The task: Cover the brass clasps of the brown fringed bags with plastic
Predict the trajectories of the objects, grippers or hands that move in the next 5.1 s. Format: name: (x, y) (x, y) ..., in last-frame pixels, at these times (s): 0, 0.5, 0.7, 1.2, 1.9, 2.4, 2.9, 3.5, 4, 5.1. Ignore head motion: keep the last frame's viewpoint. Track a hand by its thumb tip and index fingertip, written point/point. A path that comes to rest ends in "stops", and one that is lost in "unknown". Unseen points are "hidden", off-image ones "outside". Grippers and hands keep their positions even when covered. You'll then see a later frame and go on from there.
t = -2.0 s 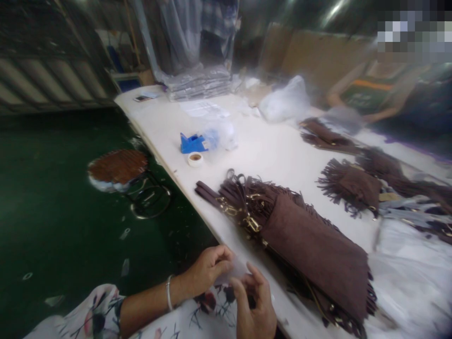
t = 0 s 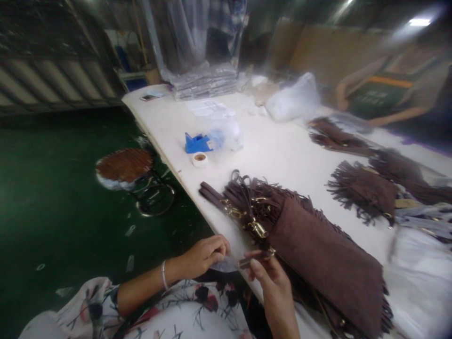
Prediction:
small clear plastic sleeve: (225, 264) (227, 265) (227, 264) (239, 266) (242, 267) (244, 264) (251, 261) (261, 253) (265, 256) (266, 266)
brown fringed suede bag: (326, 256) (325, 256) (325, 256) (326, 256) (329, 261) (329, 258) (330, 257) (334, 263) stops
left hand: (227, 256)/(224, 261) (228, 258)/(226, 262) (228, 257)/(226, 262) (236, 260)/(233, 264) (243, 258)/(243, 261) (252, 270)/(252, 262) (253, 256)/(256, 263) (259, 249)/(261, 262) (266, 250)/(269, 266) (275, 255)/(270, 255)
right hand: (255, 261)/(252, 256) (251, 256)/(252, 254) (251, 255)/(252, 255) (255, 258)/(253, 260) (252, 265)/(247, 265) (254, 268)/(252, 267) (261, 269)/(260, 260) (274, 258)/(266, 255) (275, 265)/(270, 257) (279, 263)/(274, 263)

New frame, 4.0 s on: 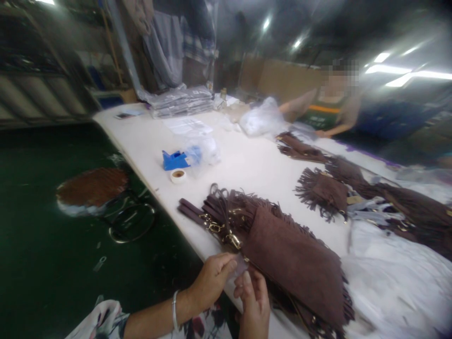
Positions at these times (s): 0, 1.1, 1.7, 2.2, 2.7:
small clear plastic sleeve: (239, 266) (241, 276) stops
left hand: (238, 260)/(243, 276) (247, 264)/(244, 264) (247, 262)/(240, 263) (242, 260)/(242, 265) (245, 270)/(245, 267)

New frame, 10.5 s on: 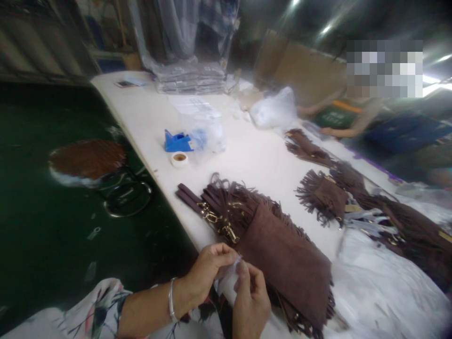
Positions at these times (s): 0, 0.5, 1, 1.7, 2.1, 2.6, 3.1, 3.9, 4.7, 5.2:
small clear plastic sleeve: (228, 275) (225, 270) (224, 272) (225, 269) (225, 269) (225, 270) (224, 271) (225, 272) (223, 281) (222, 282)
right hand: (244, 265)/(241, 269) (249, 272)/(242, 272) (248, 264)/(236, 268) (246, 266)/(236, 273) (244, 273)/(244, 267) (242, 261)/(234, 270) (238, 259)/(235, 262) (240, 264)/(234, 259) (236, 260)/(234, 256) (236, 261)/(236, 258)

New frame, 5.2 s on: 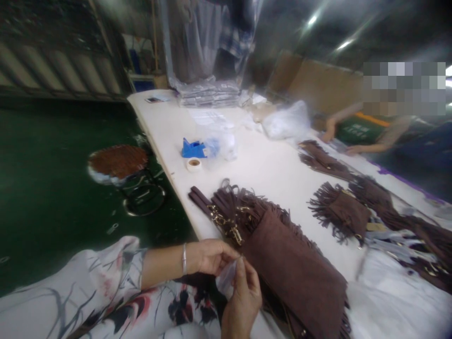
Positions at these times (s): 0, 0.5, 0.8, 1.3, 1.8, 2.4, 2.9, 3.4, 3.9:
small clear plastic sleeve: (227, 278) (226, 275) (226, 273) (231, 274) (232, 266) (242, 267) stops
brown fringed suede bag: (295, 270) (295, 271) (295, 271) (296, 270) (295, 265) (295, 262) stops
brown wrist strap with brass clasp: (225, 212) (225, 212) (225, 212) (225, 212) (225, 212) (225, 212) (225, 212) (225, 212) (224, 229)
left hand: (240, 260)/(239, 261) (244, 256)/(237, 260) (244, 260)/(240, 263) (245, 265)/(244, 267) (236, 255)/(236, 266) (240, 251)/(234, 250) (246, 261)/(235, 262) (242, 259)/(231, 264) (239, 256)/(236, 244)
right hand: (242, 262)/(241, 261) (241, 262)/(241, 258) (240, 261)/(238, 251) (249, 273)/(244, 268) (268, 276)/(261, 275) (286, 277)/(267, 283) outside outside outside

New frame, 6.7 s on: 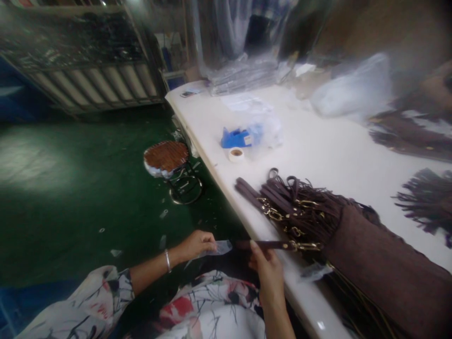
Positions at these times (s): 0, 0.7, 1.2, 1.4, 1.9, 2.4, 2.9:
small clear plastic sleeve: (218, 248) (230, 252) (247, 255) (246, 248) (285, 249) (294, 246) (308, 247)
brown wrist strap with brass clasp: (272, 246) (276, 247) (278, 250) (273, 247) (289, 248) (295, 246) (305, 249)
left hand: (219, 249)/(216, 250) (229, 254)/(227, 253) (251, 256)/(249, 257) (248, 250)/(247, 251) (287, 252)/(285, 258) (294, 247)/(293, 254) (314, 247)/(313, 256)
right hand: (253, 243)/(253, 244) (253, 247)/(251, 248) (267, 252)/(265, 246) (307, 256)/(299, 246) (303, 253)/(298, 249) (315, 254)/(309, 248) (314, 264)/(306, 253)

